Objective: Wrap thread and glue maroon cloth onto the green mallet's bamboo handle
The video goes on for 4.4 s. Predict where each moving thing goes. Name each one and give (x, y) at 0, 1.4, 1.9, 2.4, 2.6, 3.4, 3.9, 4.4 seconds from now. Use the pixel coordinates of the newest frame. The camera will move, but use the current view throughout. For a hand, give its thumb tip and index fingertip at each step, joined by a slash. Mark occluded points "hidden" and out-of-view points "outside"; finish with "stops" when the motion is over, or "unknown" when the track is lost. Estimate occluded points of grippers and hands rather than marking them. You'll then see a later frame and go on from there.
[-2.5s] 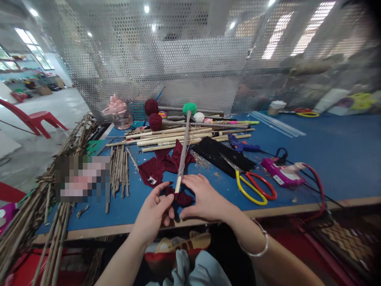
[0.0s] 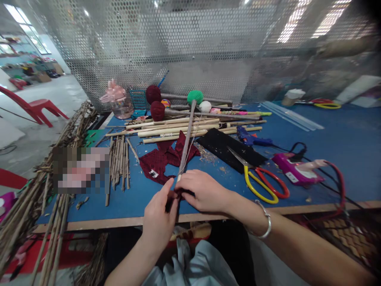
blue hot glue gun: (249, 137) (248, 137) (287, 111) (238, 199) (233, 200) (208, 196) (208, 195) (243, 161)
left hand: (175, 198)/(173, 180) (178, 196)/(178, 199) (184, 203)/(179, 191) (182, 198)/(183, 190) (179, 197)/(181, 197) (174, 200)/(167, 176) (174, 200)/(164, 174) (174, 197)/(170, 176)
right hand: (184, 194)/(178, 194) (256, 145)/(251, 133) (280, 121)/(287, 110) (237, 210)/(232, 224) (235, 210)/(234, 229) (214, 202)/(209, 201) (214, 202)/(208, 201) (251, 179)/(248, 157)

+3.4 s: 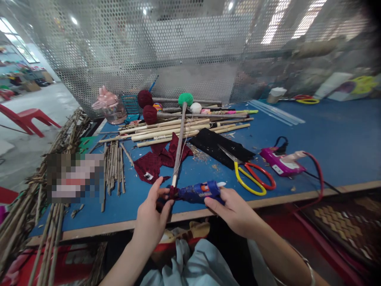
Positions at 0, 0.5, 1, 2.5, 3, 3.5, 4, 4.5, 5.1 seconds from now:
blue hot glue gun: (199, 193) (199, 193) (229, 158) (239, 137) stops
left hand: (169, 200)/(161, 178) (168, 201)/(158, 176) (168, 198)/(163, 177) (175, 195)/(161, 172) (175, 196)/(163, 172) (176, 198)/(171, 177) (174, 198)/(157, 174) (171, 193)/(150, 168) (174, 206)/(179, 195)
right hand: (206, 198)/(201, 198) (205, 199)/(201, 199) (238, 174)/(234, 154) (177, 187)/(179, 189) (179, 184)/(181, 190) (186, 196)/(184, 198) (176, 194)/(173, 195) (176, 191)/(175, 191) (174, 188)/(177, 189)

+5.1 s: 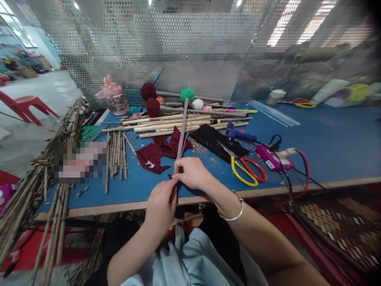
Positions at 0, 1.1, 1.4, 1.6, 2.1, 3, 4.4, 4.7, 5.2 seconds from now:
green-headed bamboo mallet: (182, 135) (180, 135) (179, 135) (178, 135) (172, 135) stops
small maroon cloth scrap: (174, 181) (173, 182) (175, 179) (186, 187) (181, 187) (179, 189) stops
blue hot glue gun: (237, 133) (237, 133) (237, 133) (237, 133) (237, 133) (237, 133) (230, 163) (213, 189) (204, 186)
left hand: (174, 191)/(178, 181) (180, 187)/(166, 161) (181, 181)/(165, 157) (187, 183)/(175, 167) (181, 182)/(172, 167) (167, 178)/(162, 168) (178, 186)/(171, 168) (169, 184)/(164, 167) (174, 194)/(167, 169)
right hand: (174, 176)/(177, 176) (189, 160)/(191, 167) (190, 149)/(191, 153) (177, 153)/(177, 153) (171, 154)/(175, 148) (184, 187)/(183, 183) (228, 174)/(223, 175) (221, 194)/(212, 195) (211, 191)/(203, 182)

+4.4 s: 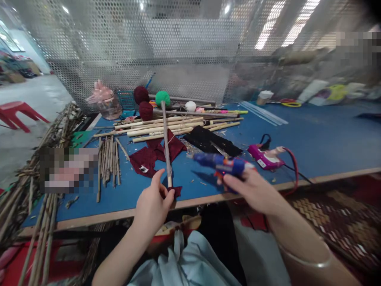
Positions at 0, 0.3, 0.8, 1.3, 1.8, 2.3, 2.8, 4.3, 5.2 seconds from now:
green-headed bamboo mallet: (166, 139) (166, 140) (166, 139) (166, 139) (165, 139) (167, 139) (167, 138) (183, 139) (180, 137)
small maroon cloth scrap: (174, 191) (172, 193) (171, 192) (172, 192) (171, 193) (173, 192) (173, 190) (158, 194) (152, 181)
blue hot glue gun: (223, 164) (207, 191) (198, 190) (200, 188) (201, 188) (256, 131) (232, 129) (232, 134) (232, 134)
left hand: (172, 190)/(165, 172) (163, 188)/(157, 171) (168, 199)/(161, 173) (168, 199)/(161, 173) (168, 199)/(160, 174) (168, 198)/(160, 174) (169, 201)/(165, 180) (148, 195)/(151, 190) (143, 183)/(145, 181)
right hand: (221, 176)/(216, 177) (214, 196)/(207, 197) (205, 193)/(197, 185) (206, 191)/(200, 185) (205, 191)/(199, 184) (262, 142)/(253, 124) (235, 137)/(234, 122) (174, 143)/(176, 147) (169, 143)/(179, 154)

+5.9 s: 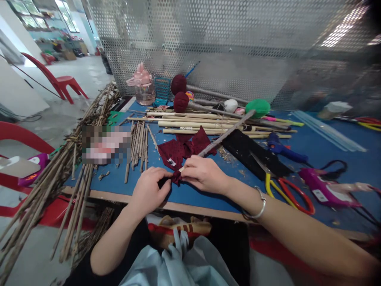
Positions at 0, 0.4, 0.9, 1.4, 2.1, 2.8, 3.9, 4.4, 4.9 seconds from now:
green-headed bamboo mallet: (219, 140) (218, 139) (219, 139) (217, 140) (217, 139) (219, 139) (222, 144) (221, 146) (229, 152)
small maroon cloth scrap: (176, 178) (179, 178) (179, 178) (177, 174) (175, 174) (176, 173) (177, 175) (176, 177) (190, 192)
left hand: (170, 179)/(174, 176) (171, 180)/(175, 176) (171, 184)/(171, 182) (175, 180)/(175, 180) (169, 173)/(164, 159) (175, 174)/(173, 175) (176, 179)/(174, 179) (175, 182)/(171, 178) (180, 193)/(185, 194)
right hand: (184, 177)/(183, 177) (200, 174)/(188, 170) (187, 178)/(184, 177) (182, 172)/(183, 173) (178, 169)/(181, 170) (177, 169)/(178, 165) (184, 177)/(178, 174) (202, 161)/(199, 154) (214, 155)/(219, 162)

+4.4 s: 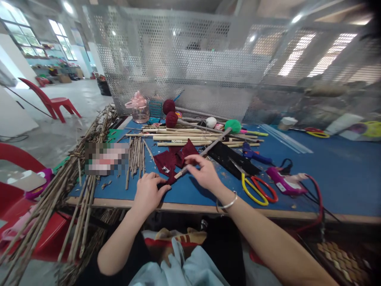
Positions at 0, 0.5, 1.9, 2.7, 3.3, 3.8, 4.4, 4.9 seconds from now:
green-headed bamboo mallet: (203, 153) (211, 158) (192, 148) (190, 149) (190, 155) (197, 153) (196, 156) (198, 156)
small maroon cloth scrap: (170, 181) (183, 194) (195, 190) (192, 195) (189, 198) (205, 197) (199, 205) (201, 205)
blue hot glue gun: (252, 153) (252, 153) (252, 153) (252, 153) (252, 153) (252, 153) (247, 148) (255, 139)
left hand: (170, 185)/(167, 183) (175, 192)/(179, 193) (203, 188)/(199, 185) (187, 188)/(182, 178) (179, 184)/(177, 173) (192, 180)/(193, 175) (189, 182)/(202, 176) (200, 187)/(207, 187)
right hand: (190, 166)/(187, 161) (200, 161)/(204, 166) (187, 156)/(188, 156) (187, 155)/(186, 154) (186, 155)/(190, 152) (196, 156)/(197, 150) (243, 148)/(242, 143) (257, 148)/(257, 141)

